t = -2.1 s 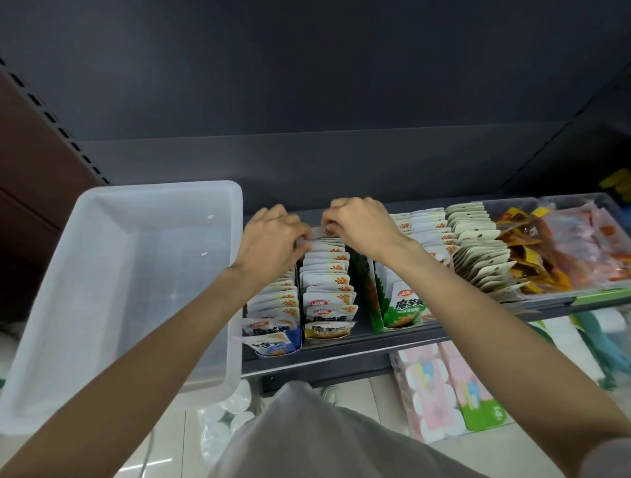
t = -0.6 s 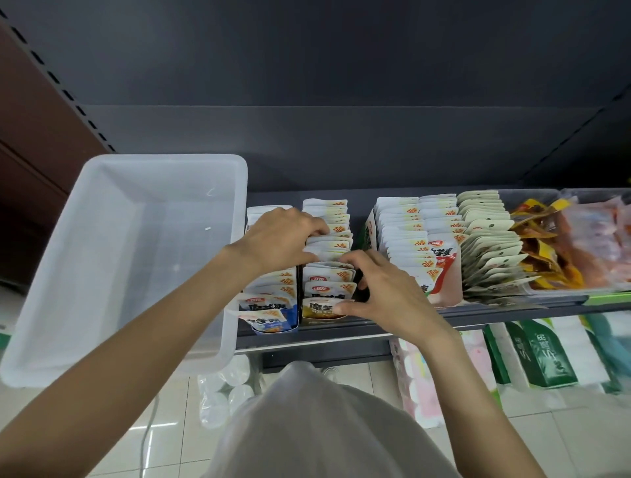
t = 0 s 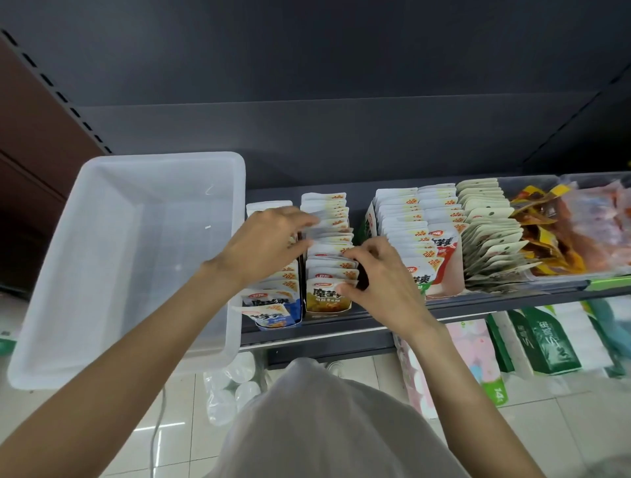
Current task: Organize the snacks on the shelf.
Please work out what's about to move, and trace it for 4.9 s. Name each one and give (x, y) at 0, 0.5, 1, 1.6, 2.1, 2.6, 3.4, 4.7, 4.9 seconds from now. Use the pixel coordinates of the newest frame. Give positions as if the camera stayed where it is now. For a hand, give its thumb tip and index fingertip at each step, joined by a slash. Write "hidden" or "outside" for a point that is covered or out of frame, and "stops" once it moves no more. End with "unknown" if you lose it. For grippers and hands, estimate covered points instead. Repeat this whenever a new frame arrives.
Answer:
box of yellow-and-white snack packets: (328, 256) (313, 240) (335, 245) (343, 249) (351, 245) (347, 251) (351, 252) (359, 254) (359, 251)
left hand: (314, 238)/(321, 216) (383, 233)/(349, 185) (351, 263)/(310, 225) (331, 250)/(312, 226) (341, 232)/(316, 207) (333, 216)/(311, 192) (325, 211)/(311, 199) (361, 202)/(333, 192) (351, 194)/(340, 200)
right hand: (335, 282)/(342, 248) (338, 263)/(352, 218) (346, 274)/(349, 232) (350, 277)/(359, 224) (358, 242)/(371, 195) (347, 225)/(357, 185) (367, 225)/(368, 206) (357, 238)/(356, 201) (358, 216)/(356, 203)

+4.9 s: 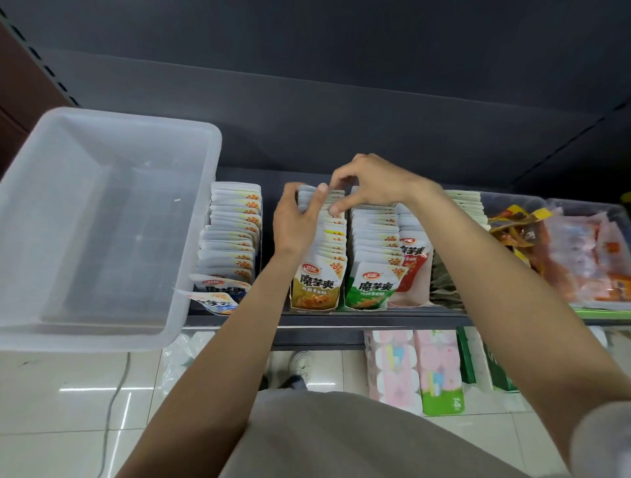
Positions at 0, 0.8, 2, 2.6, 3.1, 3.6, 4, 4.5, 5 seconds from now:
left hand: (325, 187)/(314, 191) (295, 172)/(315, 170) (295, 245)/(303, 228) (323, 218)/(313, 206) (325, 240)/(305, 209) (328, 244)/(301, 207) (320, 227)/(301, 198) (320, 211)/(301, 184) (317, 195)/(300, 172)
right hand: (327, 211)/(330, 197) (348, 177)/(338, 163) (342, 191)/(334, 193) (371, 263)/(366, 245) (351, 264)/(355, 248) (343, 257)/(354, 225) (339, 255)/(357, 205) (335, 257)/(348, 196) (335, 258)/(342, 188)

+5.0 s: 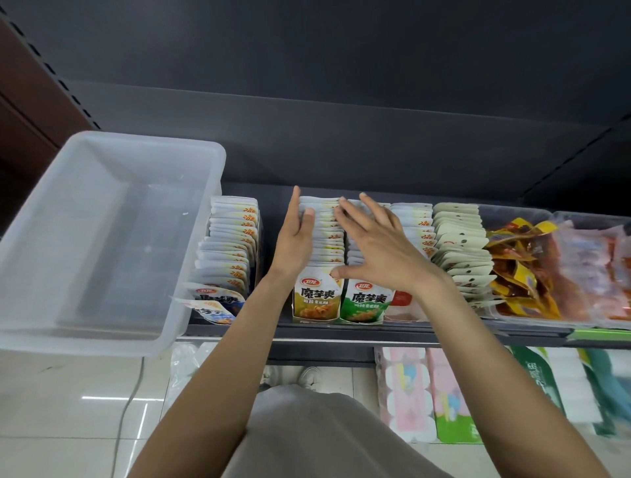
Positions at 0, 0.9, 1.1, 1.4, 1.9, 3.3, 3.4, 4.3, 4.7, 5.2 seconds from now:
box of yellow-and-white snack packets: (322, 256) (275, 264) stops
box of blue-and-white snack packets: (227, 257) (227, 257) (227, 257) (227, 265) (229, 267) (244, 253) (243, 254) (231, 252) (236, 253) (231, 248)
left hand: (311, 208)/(296, 186) (178, 213)/(183, 199) (202, 228)/(205, 212) (220, 229)/(226, 212) (225, 218)/(233, 213) (233, 236)/(240, 228) (232, 236)/(236, 231) (220, 255)/(228, 228) (218, 242)/(225, 222) (213, 255)/(211, 226)
right hand: (327, 269)/(335, 201) (231, 212)/(218, 179) (239, 195)/(229, 175) (246, 213)/(243, 199) (247, 210)/(252, 218) (264, 226)/(258, 224) (263, 224)/(258, 228) (241, 256)/(274, 241) (248, 258)/(269, 238) (228, 271)/(260, 241)

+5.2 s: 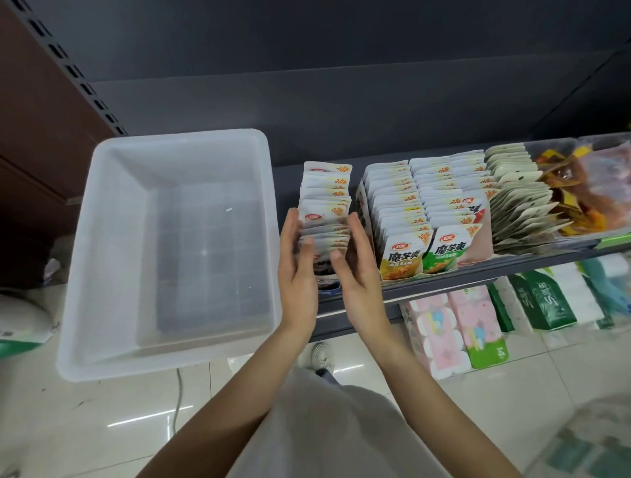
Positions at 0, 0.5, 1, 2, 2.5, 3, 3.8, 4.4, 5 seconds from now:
left hand: (311, 236)/(297, 209) (307, 202)/(293, 185) (313, 243)/(297, 216) (312, 203)/(297, 184) (329, 222)/(312, 191) (317, 241)/(306, 216) (324, 185)/(297, 163) (315, 179)/(301, 160) (317, 175)/(298, 159)
right hand: (332, 248)/(348, 215) (325, 250)/(350, 217) (351, 277)/(359, 239) (326, 262)/(357, 206) (333, 248)/(359, 191) (325, 275)/(356, 219) (331, 201)/(353, 166) (331, 218)/(346, 180) (331, 181)/(330, 143)

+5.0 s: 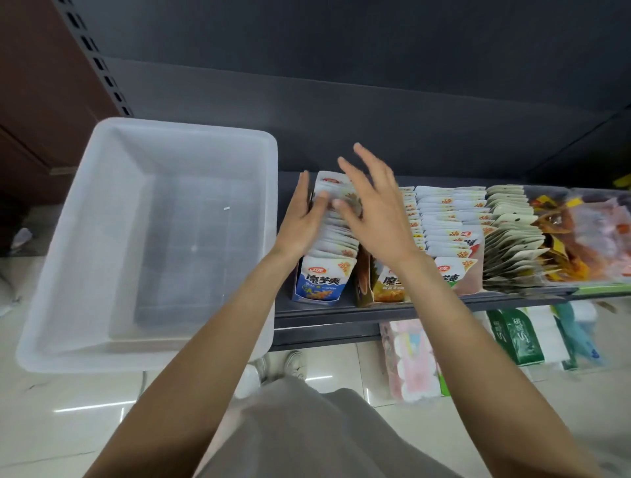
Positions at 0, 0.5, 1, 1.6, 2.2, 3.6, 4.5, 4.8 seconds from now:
left hand: (325, 189)/(307, 169) (323, 186)/(311, 166) (340, 172)/(326, 190) (311, 191)/(336, 190) (302, 214)/(328, 206) (337, 261)/(307, 218) (341, 252)/(312, 198) (351, 257)/(322, 203)
right hand: (338, 197)/(343, 160) (345, 163)/(334, 160) (342, 195)/(344, 187) (352, 219)/(364, 198) (349, 243)/(365, 215) (329, 272)/(356, 232) (341, 305)/(336, 283) (333, 318)/(332, 305)

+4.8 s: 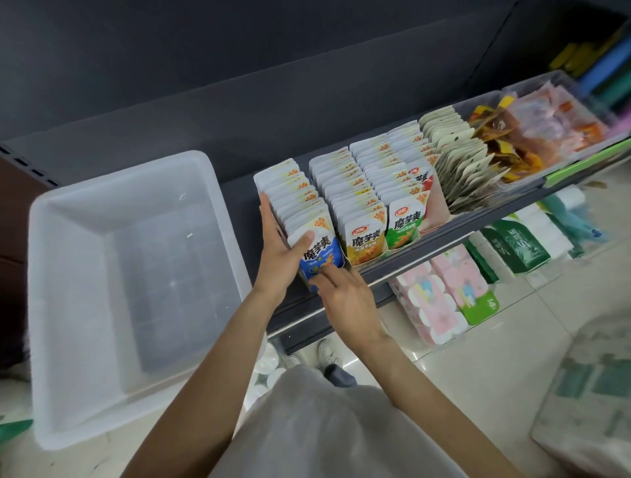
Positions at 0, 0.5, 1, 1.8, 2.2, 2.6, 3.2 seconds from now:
box of blue-and-white snack packets: (299, 221) (302, 224) (308, 222) (308, 225) (307, 223) (309, 227) (311, 229)
left hand: (312, 234)/(267, 194) (313, 237)/(268, 192) (333, 238)/(276, 199) (274, 164)/(263, 155) (271, 163)/(274, 175) (309, 217)/(292, 209) (289, 223)/(295, 214)
right hand: (322, 295)/(315, 284) (314, 298)/(312, 293) (318, 295)/(320, 288) (315, 259)/(322, 222) (319, 266)/(333, 225) (335, 303)/(342, 261) (341, 300)/(342, 262)

